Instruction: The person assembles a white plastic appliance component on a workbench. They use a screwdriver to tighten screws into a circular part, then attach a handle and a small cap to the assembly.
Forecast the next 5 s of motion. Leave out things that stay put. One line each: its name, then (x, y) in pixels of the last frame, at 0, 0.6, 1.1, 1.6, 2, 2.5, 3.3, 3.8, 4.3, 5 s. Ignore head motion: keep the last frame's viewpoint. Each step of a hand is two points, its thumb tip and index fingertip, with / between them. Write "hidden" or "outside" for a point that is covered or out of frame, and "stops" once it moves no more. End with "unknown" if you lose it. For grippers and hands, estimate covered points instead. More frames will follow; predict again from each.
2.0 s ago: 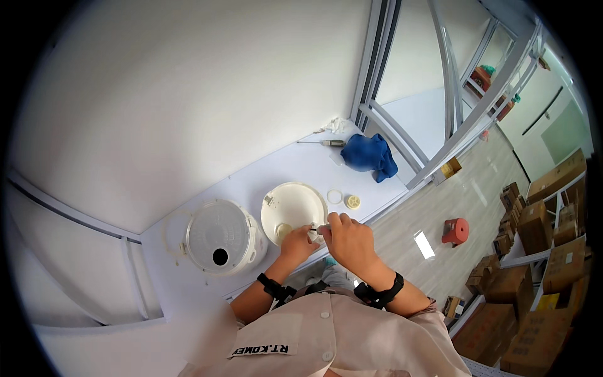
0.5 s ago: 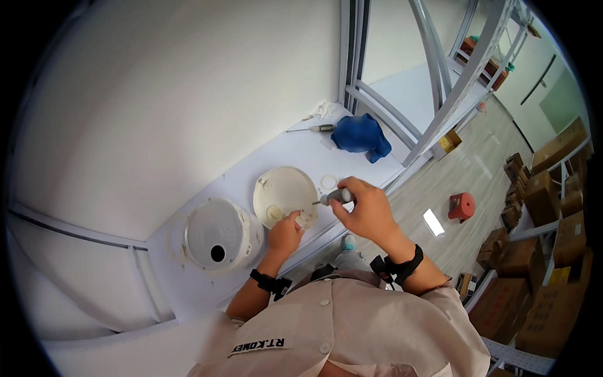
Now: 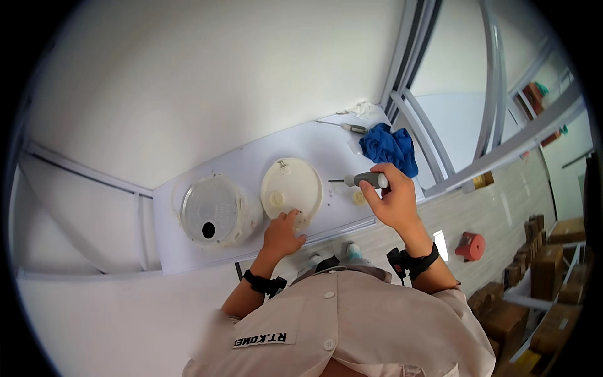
gray-handled screwdriver: (360, 180) (355, 171) (361, 172) (360, 179) (351, 184) (347, 177) (339, 177) (361, 174) (373, 176) (386, 179)
left hand: (302, 234)/(296, 214) (299, 229)/(291, 215) (285, 225)/(283, 213) (321, 217)/(318, 212) (296, 232)/(294, 226) (316, 228)/(303, 226) (302, 228)/(294, 222) (335, 218)/(333, 207) (331, 216)/(331, 209) (323, 194)/(328, 194)
right hand: (362, 186)/(371, 174) (359, 174)/(364, 161) (367, 176)/(370, 163) (366, 182)/(369, 167) (359, 186)/(361, 172) (354, 181)/(357, 167) (345, 180)/(348, 165) (367, 179)/(372, 165) (379, 182)/(383, 167) (401, 178)/(404, 163)

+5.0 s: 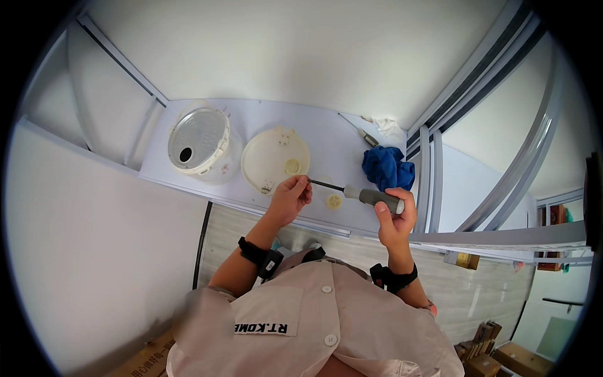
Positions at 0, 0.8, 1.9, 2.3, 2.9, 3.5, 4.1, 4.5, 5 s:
gray-handled screwdriver: (362, 195) (348, 204) (285, 170) (280, 169) (278, 172) (277, 172) (268, 176) (260, 173) (272, 174)
small metal screw: (309, 180) (309, 189) (268, 181) (269, 181) hidden hidden hidden hidden hidden
left hand: (303, 178)/(308, 182) (303, 181)/(309, 189) (274, 205)/(274, 181) (275, 203)/(275, 184) (278, 204)/(279, 185) stops
right hand: (376, 202)/(387, 191) (354, 216)/(363, 201) (281, 176)/(293, 157) (274, 174)/(287, 157) (269, 175)/(282, 161) (272, 173)/(282, 163) (268, 178)/(272, 161) (256, 174)/(262, 159) (274, 169)/(283, 166)

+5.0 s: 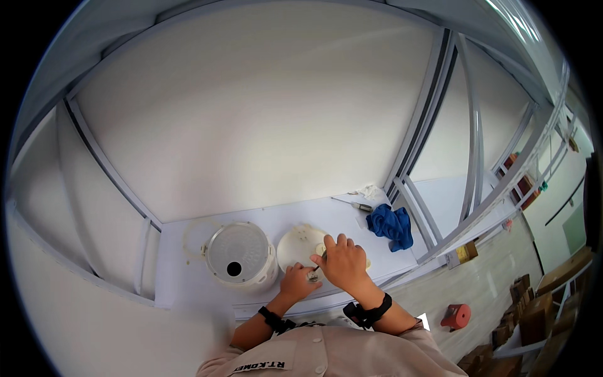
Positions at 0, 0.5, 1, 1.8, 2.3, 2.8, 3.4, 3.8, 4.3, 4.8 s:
right hand: (322, 255)/(329, 249) (321, 265)/(329, 258) (324, 262)/(330, 255) (320, 266)/(327, 253) (315, 265)/(326, 254) (317, 270)/(320, 256) (318, 263)/(327, 251) (320, 269)/(319, 253) (320, 261)/(333, 254) (319, 270)/(320, 252)

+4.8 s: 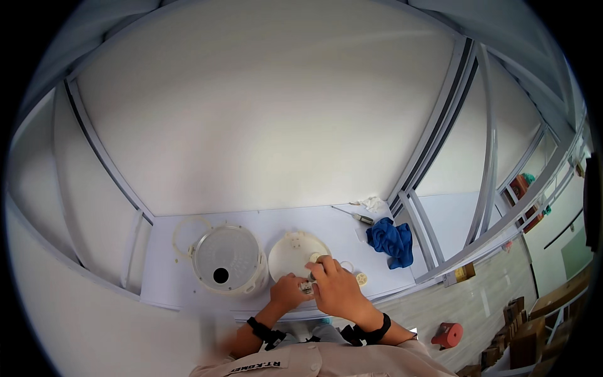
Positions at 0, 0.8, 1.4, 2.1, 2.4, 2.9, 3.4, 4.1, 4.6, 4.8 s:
gray-handled screwdriver: (313, 276) (319, 273) (318, 271) (338, 268) (352, 261) (377, 248) (380, 252) (380, 250) (381, 242) (379, 242)
left hand: (312, 297)/(306, 284) (312, 298)/(307, 283) (314, 293)/(307, 280) (306, 295)/(301, 280) (314, 288)/(309, 275) (335, 282)/(330, 276) (328, 272)/(325, 272) (333, 272)/(328, 275) (316, 260)/(316, 259) (319, 260)/(319, 256)
right hand: (311, 285)/(313, 267) (317, 279)/(324, 267) (317, 275)/(325, 266) (339, 273)/(345, 261) (354, 263)/(361, 252) (381, 252)/(384, 240) (384, 255)/(385, 243) (383, 253)/(383, 242) (390, 244)/(392, 232) (388, 244)/(391, 232)

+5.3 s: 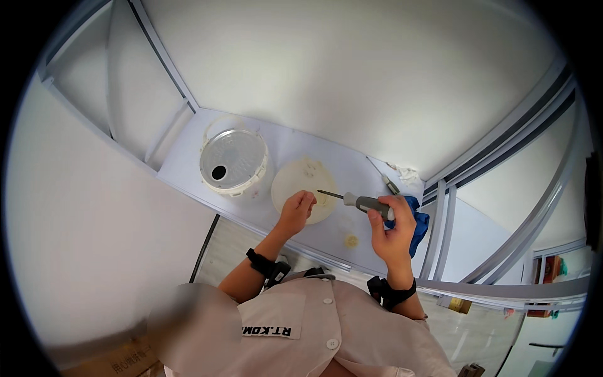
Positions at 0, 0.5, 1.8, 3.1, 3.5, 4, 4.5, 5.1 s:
gray-handled screwdriver: (360, 202) (323, 196) (327, 209) (298, 209) (301, 203) (307, 206) (315, 206) (310, 217)
round cream plastic lid: (304, 190) (304, 190) (304, 190) (310, 192) (310, 192) (310, 192) (311, 194) (315, 198)
small metal screw: (318, 190) (288, 180) (296, 208) hidden hidden hidden hidden hidden
left hand: (310, 192)/(312, 203) (290, 176)/(292, 188) (298, 209)/(300, 210) (301, 219)/(295, 216) (300, 230)/(299, 216) (303, 230)/(303, 216) (303, 233)/(307, 217) (312, 239)/(315, 223)
right hand: (370, 210)/(380, 199) (334, 206)/(345, 196) (335, 211)/(348, 200) (292, 209)/(301, 202) (291, 201)/(308, 191) (306, 205)/(318, 196) (311, 207)/(323, 195) (302, 215)/(316, 200)

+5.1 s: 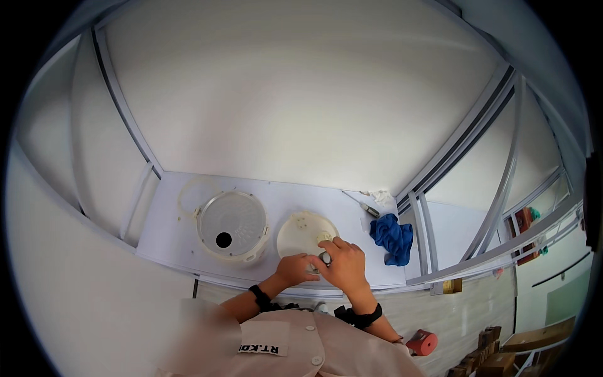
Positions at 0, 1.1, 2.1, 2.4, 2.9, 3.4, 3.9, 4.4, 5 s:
gray-handled screwdriver: (323, 259) (335, 253) (335, 252) (332, 251) (330, 252) (330, 250) (329, 251) (340, 246) (345, 245)
left hand: (318, 279)/(315, 263) (318, 280)/(312, 264) (317, 279)/(312, 264) (317, 279)/(312, 264) (317, 280)/(312, 264) (318, 280)/(312, 263) (316, 279)/(312, 262) (306, 274)/(305, 257) (303, 247)/(299, 239)
right hand: (315, 260)/(324, 242) (329, 251)/(343, 233) (334, 253)/(342, 233) (328, 253)/(334, 231) (329, 253)/(333, 235) (328, 252)/(330, 235) (327, 251)/(332, 236) (342, 246)/(350, 235) (353, 249)/(362, 239)

